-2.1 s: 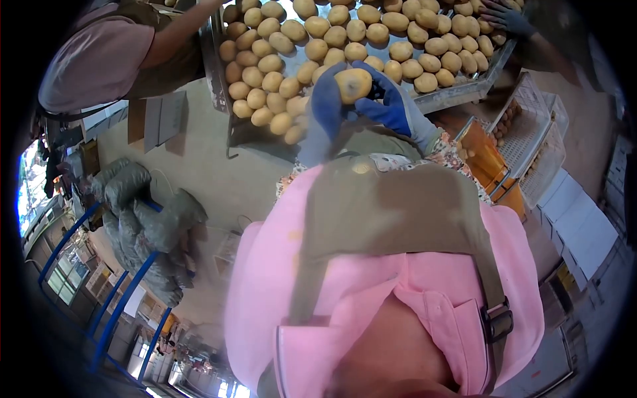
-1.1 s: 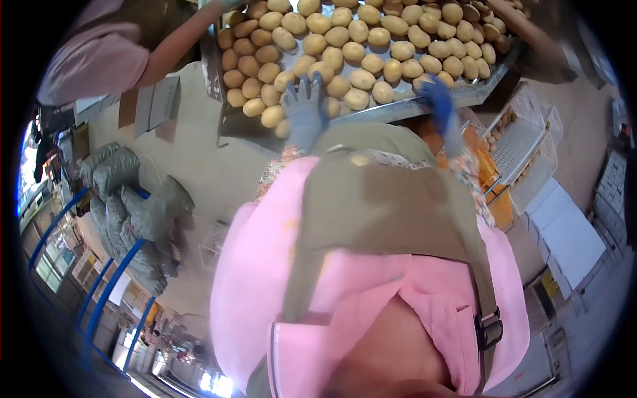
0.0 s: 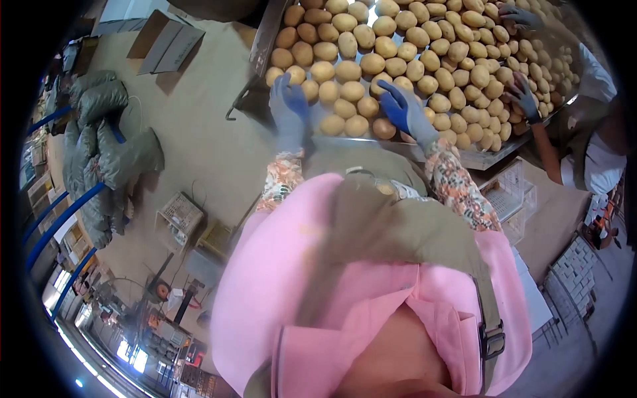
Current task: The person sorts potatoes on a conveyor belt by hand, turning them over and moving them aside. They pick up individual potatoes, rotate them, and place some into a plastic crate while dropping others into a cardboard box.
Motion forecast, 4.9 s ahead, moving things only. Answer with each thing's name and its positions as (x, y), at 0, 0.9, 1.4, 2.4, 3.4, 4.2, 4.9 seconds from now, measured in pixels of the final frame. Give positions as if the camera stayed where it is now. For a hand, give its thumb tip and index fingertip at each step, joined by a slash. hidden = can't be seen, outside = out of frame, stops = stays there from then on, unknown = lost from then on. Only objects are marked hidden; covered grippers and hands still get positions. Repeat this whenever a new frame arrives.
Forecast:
left hand: (300, 85)/(291, 76) (341, 101)/(336, 76) (348, 106)/(330, 78) (336, 109)/(317, 89) (326, 124)/(313, 100) (325, 111)/(320, 87) (337, 121)/(331, 97)
right hand: (380, 102)/(377, 89) (354, 130)/(346, 128) (412, 82)/(412, 75) (397, 79)/(396, 69) (409, 133)/(402, 124) (468, 62)/(475, 47) (483, 39)/(511, 31)

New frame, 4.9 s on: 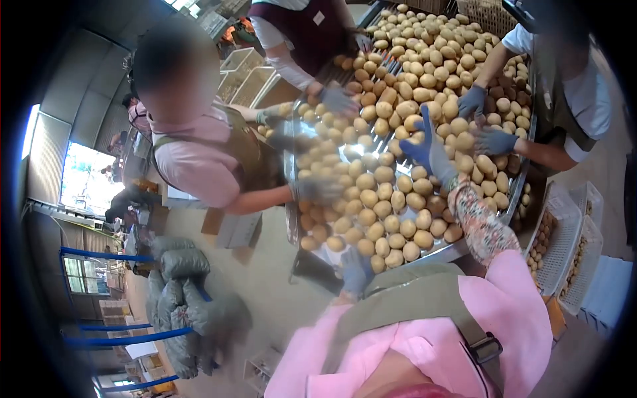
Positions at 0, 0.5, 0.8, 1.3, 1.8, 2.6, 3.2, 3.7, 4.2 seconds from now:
left hand: (369, 264)/(357, 248) (367, 259)/(348, 245) (369, 229)/(350, 213) (378, 248)/(366, 233) (374, 265)/(358, 245) (354, 241)/(341, 225) (343, 256)/(330, 243) (364, 256)/(345, 238) (369, 238)/(352, 222)
right hand: (403, 143)/(420, 110) (402, 121)/(393, 127) (379, 260)/(374, 247) (382, 258)/(379, 256) (416, 248)/(415, 230) (373, 256)/(371, 258) (398, 245)/(392, 229) (415, 240)/(407, 226) (414, 245)/(404, 232)

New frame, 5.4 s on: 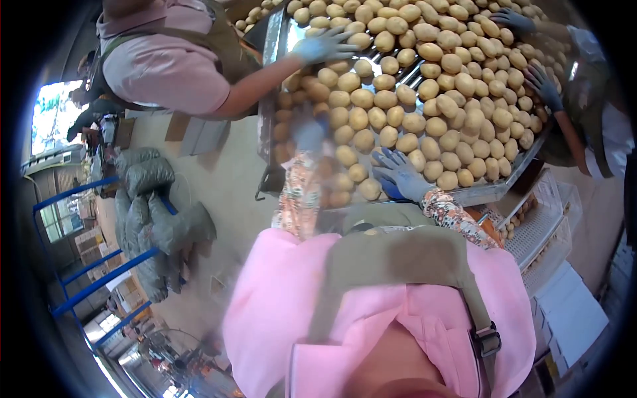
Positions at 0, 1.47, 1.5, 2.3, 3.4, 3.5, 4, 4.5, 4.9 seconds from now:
left hand: (324, 114)/(306, 100) (346, 174)/(335, 155) (346, 179)/(337, 161) (335, 193)/(323, 176) (330, 192)/(313, 174) (336, 179)/(318, 158) (311, 203)/(291, 192) (353, 161)/(327, 143) (316, 199)/(294, 188)
right hand: (382, 181)/(373, 169) (370, 178)/(364, 171) (368, 185)/(362, 178) (403, 182)/(395, 167) (395, 193)/(384, 180) (375, 194)/(364, 184) (408, 188)/(397, 181) (371, 195)/(359, 192) (386, 190)/(377, 183)

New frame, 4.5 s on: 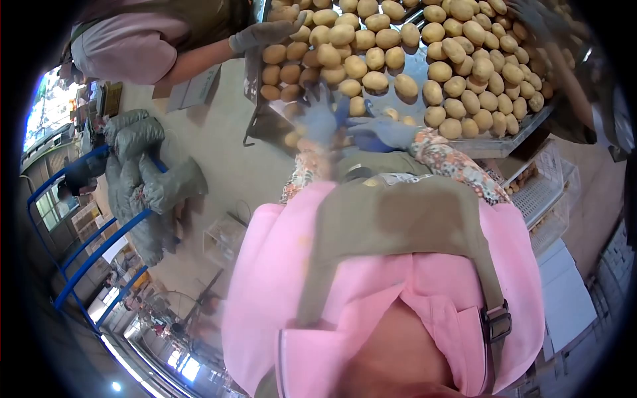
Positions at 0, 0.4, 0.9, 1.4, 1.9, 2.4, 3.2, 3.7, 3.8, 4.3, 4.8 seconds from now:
left hand: (348, 100)/(320, 81) (307, 141)/(284, 130) (345, 59)/(324, 40) (368, 128)/(357, 102) (337, 127)/(322, 107) (324, 89)/(310, 71) (313, 105)/(310, 101) (295, 189)/(292, 180) (319, 222)/(321, 211) (303, 211)/(300, 203) (301, 214)/(298, 207)
right hand: (367, 137)/(354, 133) (383, 132)/(374, 125) (387, 75)/(375, 60) (453, 59)/(462, 43) (401, 120)/(394, 104) (341, 139)/(333, 131) (389, 122)/(384, 105) (468, 168)/(473, 155) (469, 198)/(476, 188) (444, 241)/(450, 235) (455, 221)/(461, 213)

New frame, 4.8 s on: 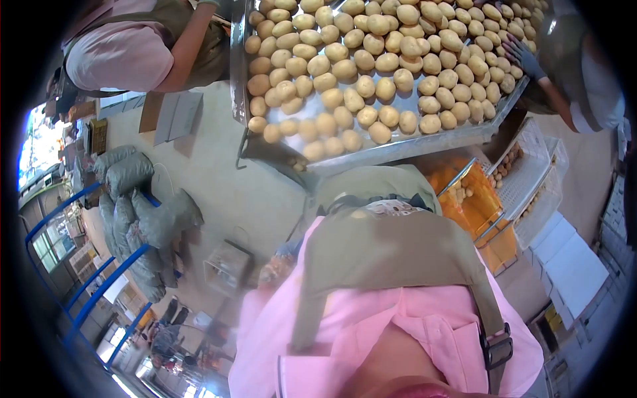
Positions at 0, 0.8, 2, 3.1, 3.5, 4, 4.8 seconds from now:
left hand: (301, 228)/(297, 222) (328, 231)/(321, 225) (320, 148)/(311, 141) (342, 235)/(336, 233) (312, 143)/(308, 123) (513, 291)/(548, 247) (358, 317)/(406, 290)
right hand: (451, 211)/(455, 203) (461, 167)/(459, 157) (476, 202)/(467, 199) (439, 132)/(433, 125) (425, 127)/(422, 110) (415, 127)/(407, 110) (390, 162)/(390, 141)

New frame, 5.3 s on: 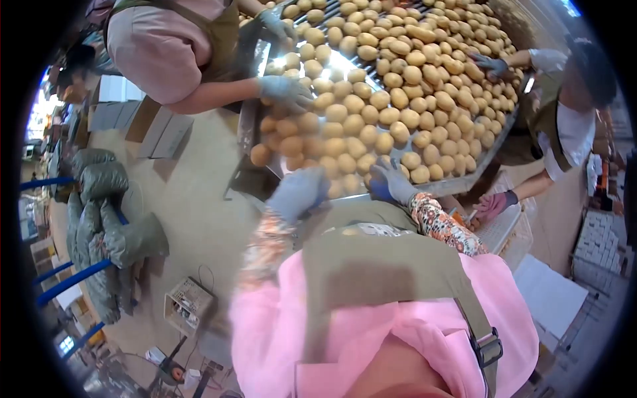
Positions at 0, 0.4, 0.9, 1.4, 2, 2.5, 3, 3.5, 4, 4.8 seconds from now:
left hand: (324, 184)/(321, 170) (320, 189)/(309, 167) (316, 123)/(316, 110) (348, 118)/(347, 101) (291, 147)/(294, 139) (302, 154)/(313, 147) (323, 179)/(316, 158) (292, 189)/(271, 176) (309, 195)/(293, 179) (300, 180)/(281, 167)
right hand: (376, 176)/(373, 163) (365, 161)/(361, 145) (362, 175)/(359, 149) (362, 171)/(359, 150) (356, 177)/(348, 160) (340, 147)/(336, 143) (359, 170)/(360, 161) (379, 161)/(380, 150) (352, 154)/(346, 143) (355, 191)/(346, 181)

